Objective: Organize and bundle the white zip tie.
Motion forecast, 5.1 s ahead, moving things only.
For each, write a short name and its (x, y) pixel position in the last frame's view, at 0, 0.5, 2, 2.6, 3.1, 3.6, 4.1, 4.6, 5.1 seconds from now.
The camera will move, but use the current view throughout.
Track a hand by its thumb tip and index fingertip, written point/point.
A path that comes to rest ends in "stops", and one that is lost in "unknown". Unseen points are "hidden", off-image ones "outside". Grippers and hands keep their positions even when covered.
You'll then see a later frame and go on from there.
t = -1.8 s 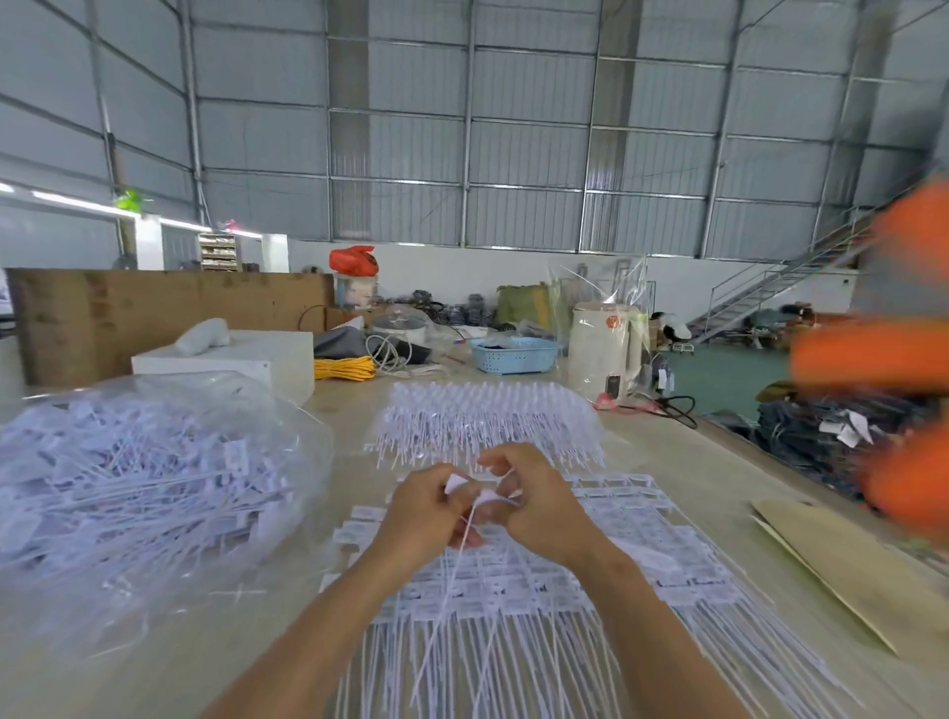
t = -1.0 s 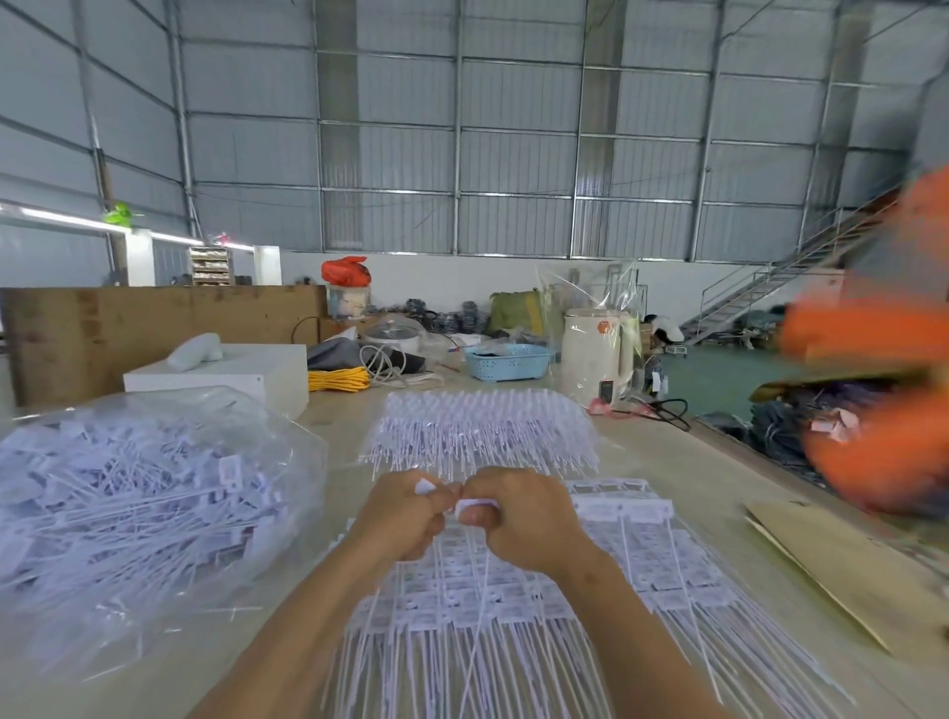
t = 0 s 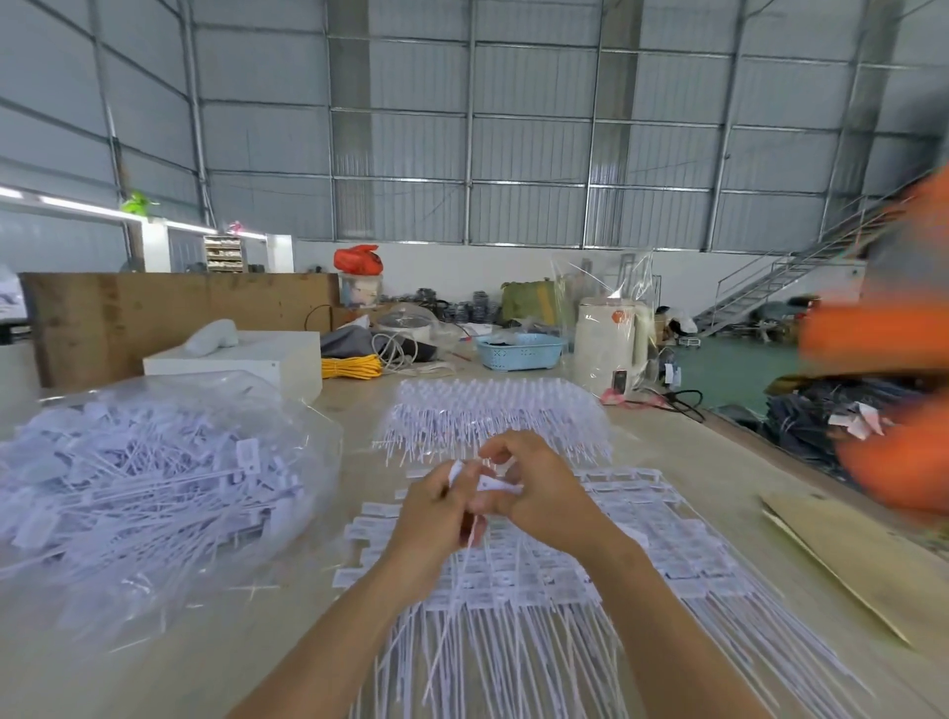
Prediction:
strip of joined white zip ties: (504, 486) (512, 498) (483, 490) (498, 489) (494, 503) (480, 481) (473, 499) (562, 462) (530, 478)
left hand: (476, 456)/(492, 481) (469, 481)/(467, 502) (256, 457)/(230, 429) (479, 463)/(489, 510) (467, 477)/(458, 512) (456, 439)/(497, 489) (461, 469)/(460, 502) (432, 469)/(417, 500) (272, 427)/(243, 427)
right hand: (470, 498)/(477, 458) (487, 489)/(494, 499) (478, 490)/(492, 511) (479, 490)/(492, 507) (482, 502)/(478, 512) (469, 486)/(456, 490) (452, 502)/(466, 532) (544, 462)/(570, 489) (504, 470)/(529, 494)

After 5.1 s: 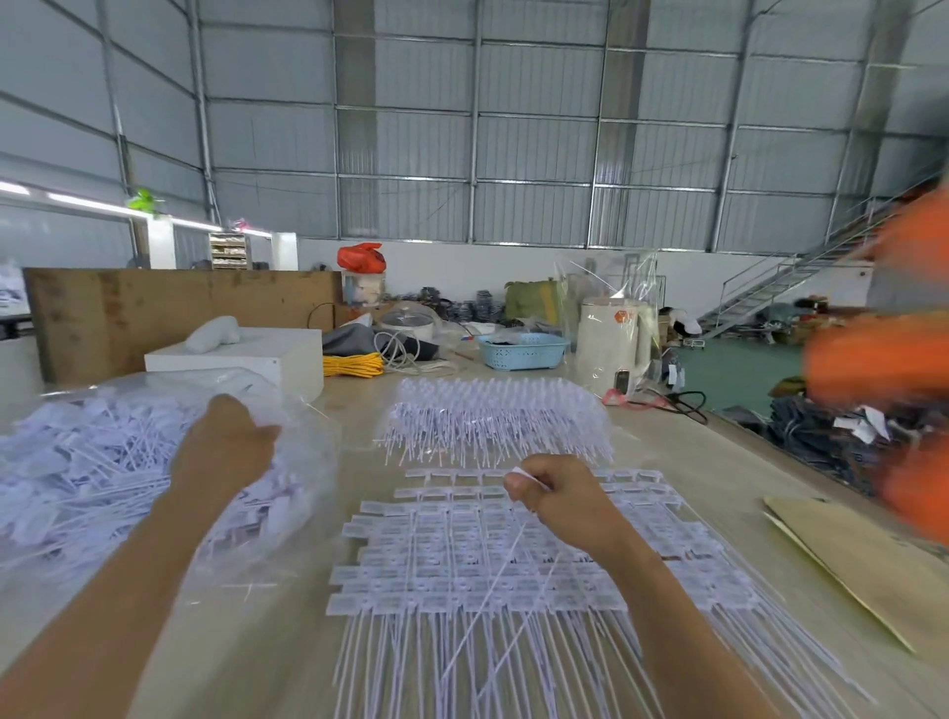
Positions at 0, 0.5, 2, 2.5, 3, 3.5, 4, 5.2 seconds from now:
strip of joined white zip ties: (531, 479) (527, 478) (603, 423) (471, 484) hidden hidden hidden hidden
strip of joined white zip ties: hidden hidden hidden hidden (538, 492) (509, 507) (491, 433) (457, 492)
small bunch of white zip ties: hidden hidden (358, 488) (444, 507) (384, 497) (400, 515) (390, 511) (263, 371)
left hand: (272, 424)/(242, 424) (278, 440)/(279, 408) (382, 444)/(378, 474) (466, 450)/(485, 510) (394, 478)/(394, 493) (415, 504)/(418, 510) (397, 493)/(403, 499) (271, 356)/(275, 375)
right hand: (504, 470)/(529, 494) (498, 471)/(516, 499) (594, 423)/(588, 446) (451, 478)/(442, 499) (489, 500)/(493, 487) (473, 502)/(482, 503) (510, 409)/(537, 421) (451, 494)/(459, 511)

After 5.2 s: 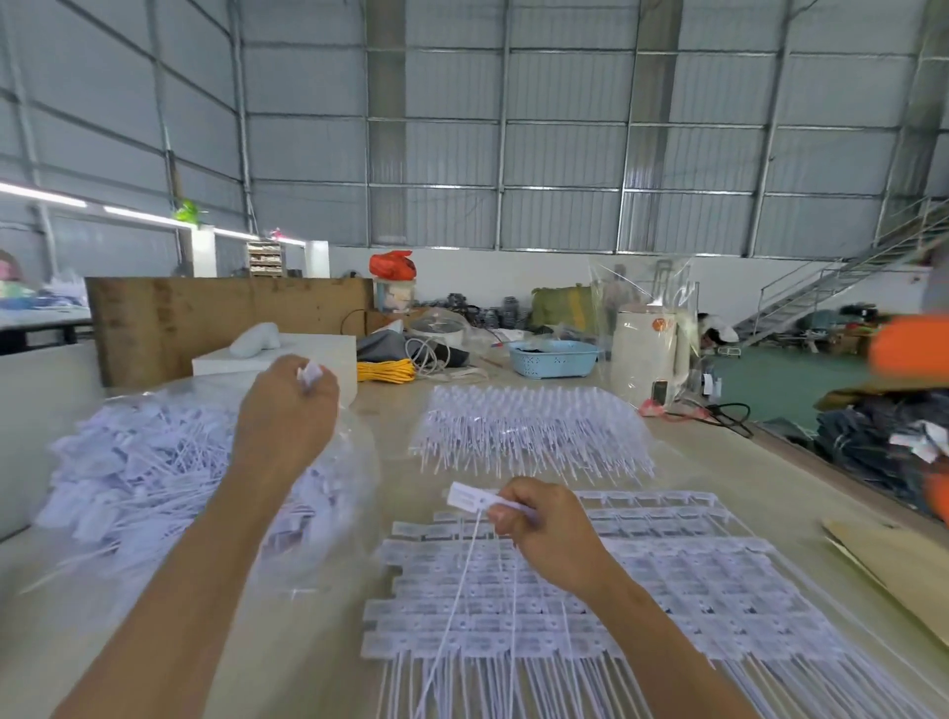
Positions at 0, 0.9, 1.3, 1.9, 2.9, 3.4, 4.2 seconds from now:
strip of joined white zip ties: (497, 504) (505, 502) (502, 511) (597, 471) (529, 524) (597, 533) (557, 551)
left hand: (316, 363)/(319, 382) (490, 442)/(484, 470) (491, 486)/(482, 517) (447, 477)/(456, 483) (480, 481)/(487, 515) (484, 506)/(463, 531) (257, 456)/(251, 434)
right hand: (491, 506)/(500, 524) (489, 497)/(494, 511) (486, 510)/(490, 514) (536, 435)/(546, 462) (486, 516)/(497, 510) (473, 525)/(459, 519) (502, 530)/(513, 539)

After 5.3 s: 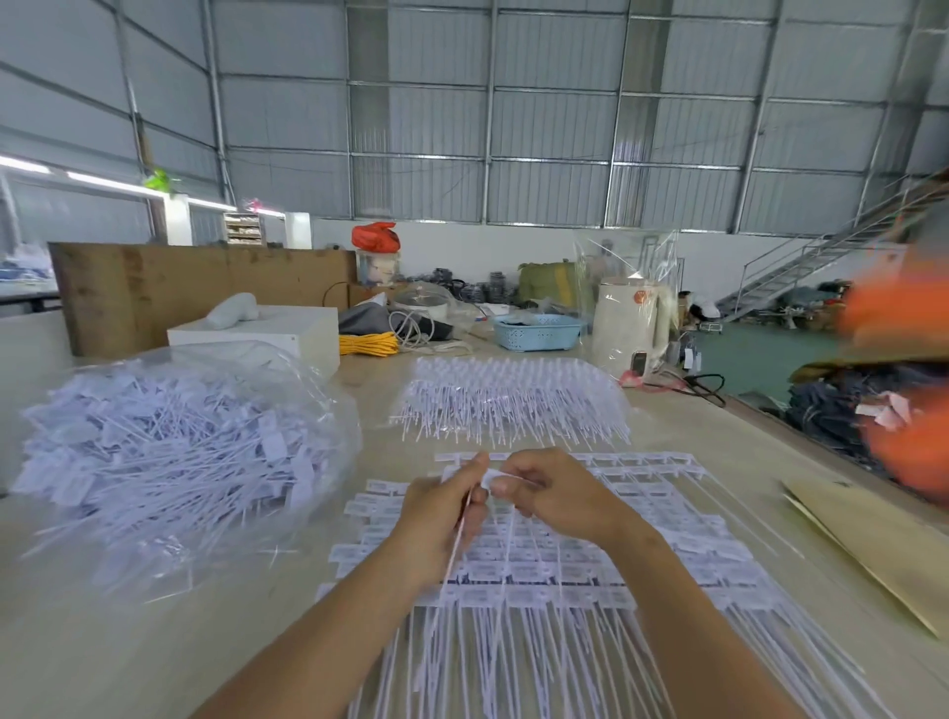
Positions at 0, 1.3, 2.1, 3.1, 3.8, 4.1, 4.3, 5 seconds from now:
strip of joined white zip ties: (509, 479) (495, 484) (505, 470) (507, 465) (500, 486) (558, 445) (487, 474) (492, 473)
small bunch of white zip ties: hidden hidden hidden hidden hidden (375, 456) (448, 495) (444, 480)
left hand: (492, 458)/(485, 484) (479, 454)/(475, 485) (383, 397)/(378, 395) (508, 450)/(504, 485) (474, 448)/(459, 489) (401, 444)/(405, 464) (458, 418)/(498, 477) (472, 431)/(472, 470)
right hand: (488, 478)/(505, 501) (470, 489)/(482, 510) (489, 465)/(477, 461) (496, 482)/(476, 438) (471, 486)/(503, 511) (538, 440)/(563, 469) (458, 469)/(463, 480) (472, 476)/(481, 497)

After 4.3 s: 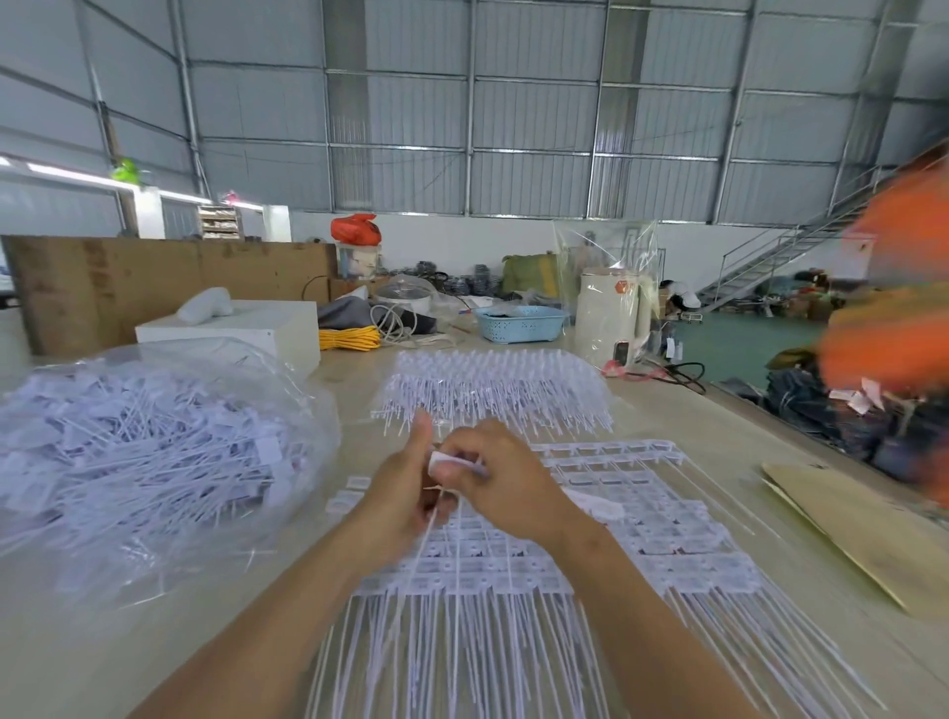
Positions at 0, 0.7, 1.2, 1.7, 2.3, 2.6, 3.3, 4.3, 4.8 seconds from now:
strip of joined white zip ties: (467, 467) (472, 466) (529, 423) (479, 464) (478, 470) (528, 465) (516, 461) (483, 466) (485, 472)
small bunch of white zip ties: (427, 489) (423, 474) (373, 464) (437, 478) (429, 477) (413, 459) hidden hidden hidden
left hand: (436, 410)/(478, 469) (451, 424)/(452, 463) (401, 425)/(396, 453) (475, 442)/(466, 479) (461, 444)/(458, 476) (445, 431)/(438, 448) (247, 413)/(206, 407) (449, 430)/(462, 470) (461, 443)/(454, 473)
right hand: (437, 463)/(442, 473) (451, 470)/(461, 490) (505, 421)/(530, 448) (457, 476)/(448, 458) (452, 474)/(473, 497) (501, 462)/(530, 486) (483, 454)/(518, 478) (460, 470)/(472, 445) (462, 469)/(474, 489)

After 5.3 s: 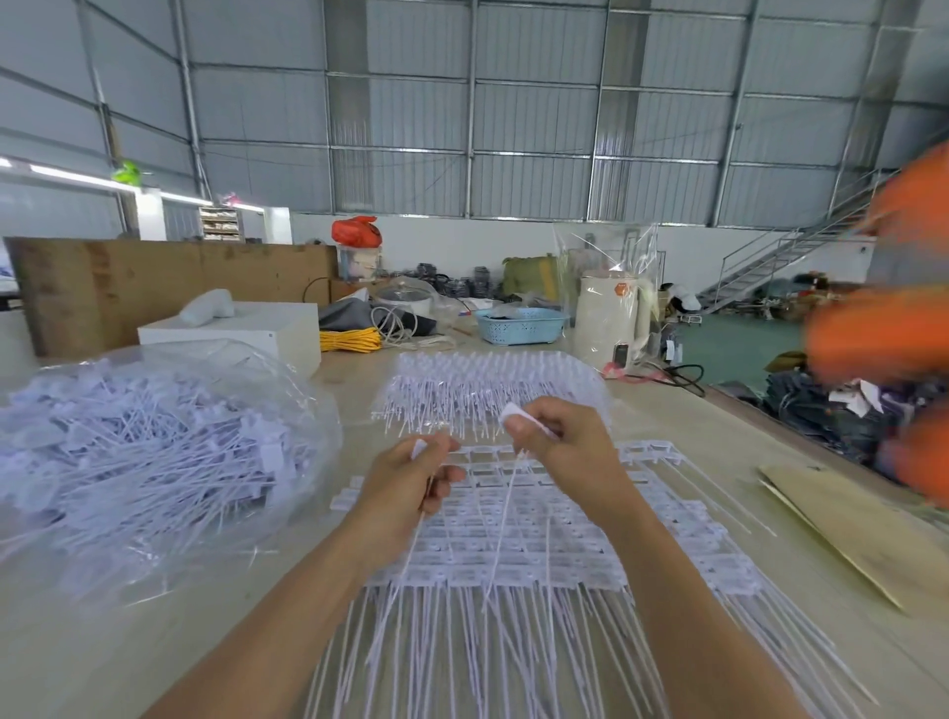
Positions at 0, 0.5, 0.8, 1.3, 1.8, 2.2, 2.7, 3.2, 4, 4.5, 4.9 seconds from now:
strip of joined white zip ties: (526, 420) (507, 398) (481, 427) (464, 427) (614, 384) (483, 428) hidden hidden hidden hidden hidden
small bunch of white zip ties: (424, 460) (443, 441) (441, 473) (439, 464) (394, 441) (455, 451) (387, 299) (393, 438) hidden hidden hidden
left hand: (450, 431)/(461, 451) (443, 391)/(469, 419) (480, 428)/(477, 454) (468, 395)/(478, 457) (391, 395)/(411, 420) (515, 420)/(511, 453) (418, 267)/(426, 327) (414, 452)/(413, 442) (238, 420)/(175, 399) (417, 429)/(437, 420) (422, 447)/(415, 448)
right hand: (505, 417)/(513, 444) (503, 399)/(504, 387) (477, 447)/(478, 426) (472, 422)/(465, 435) (604, 373)/(597, 375) (460, 422)/(452, 434) (445, 519)/(442, 492) (442, 517)/(441, 492) (427, 510)/(428, 490) (438, 514)/(437, 503) (509, 469)/(514, 482)

